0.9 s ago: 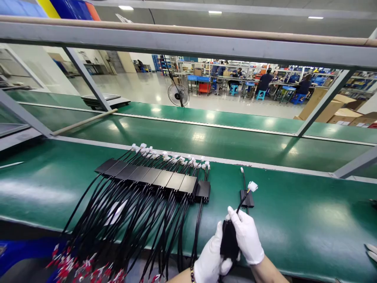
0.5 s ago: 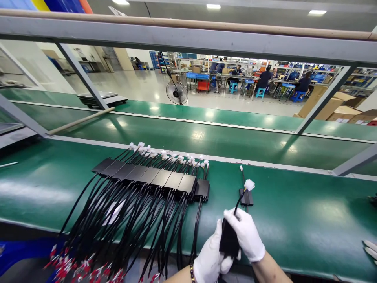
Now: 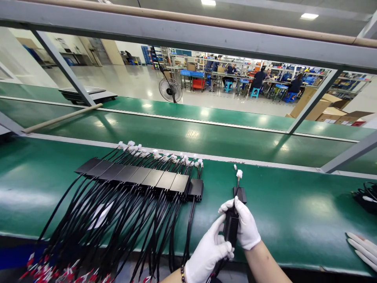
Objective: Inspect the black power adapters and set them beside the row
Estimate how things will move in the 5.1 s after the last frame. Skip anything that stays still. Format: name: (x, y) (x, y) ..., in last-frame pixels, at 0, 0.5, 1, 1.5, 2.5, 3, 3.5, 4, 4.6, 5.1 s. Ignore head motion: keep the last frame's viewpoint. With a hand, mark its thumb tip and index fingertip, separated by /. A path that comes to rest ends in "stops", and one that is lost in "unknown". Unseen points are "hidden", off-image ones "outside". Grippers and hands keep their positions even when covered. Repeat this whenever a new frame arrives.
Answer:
black power adapter with cables: (231, 227) (229, 225) (232, 227) (267, 194) (210, 193) (195, 186) stops
black power adapter with cables: (241, 194) (241, 194) (241, 194) (241, 194) (241, 194) (241, 194) (241, 194) (235, 199) (229, 213) (227, 217)
left hand: (234, 243)/(226, 214) (233, 242)/(229, 232) (227, 245)/(223, 222) (230, 248)/(228, 250) outside unknown
right hand: (237, 198)/(230, 207) (238, 196)/(229, 201) (247, 189)/(242, 185) (291, 165)/(288, 163) (215, 160)/(216, 161) (196, 158)/(195, 160) (216, 166)/(220, 163) (235, 196)/(232, 183) (230, 232)/(228, 194) (230, 204)/(225, 200)

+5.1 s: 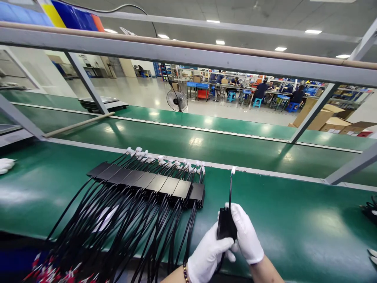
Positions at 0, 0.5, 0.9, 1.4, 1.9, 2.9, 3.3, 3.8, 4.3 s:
black power adapter with cables: (227, 225) (227, 234) (237, 231) (237, 226) (237, 225) (237, 226) (241, 232) (220, 206) (195, 189)
left hand: (235, 243)/(233, 231) (234, 257)/(233, 234) (239, 253)/(238, 219) (238, 247)/(228, 213) (235, 240)/(240, 226) (240, 260)/(238, 218) (240, 266)/(243, 227) (218, 230)/(210, 208) (186, 209)/(188, 199)
right hand: (231, 211)/(225, 207) (226, 215)/(227, 224) (245, 207)/(235, 213) (243, 215)/(238, 201) (241, 208)/(235, 203) (245, 210)/(237, 203) (249, 211)/(238, 204) (225, 193)/(224, 182) (200, 178)/(202, 171)

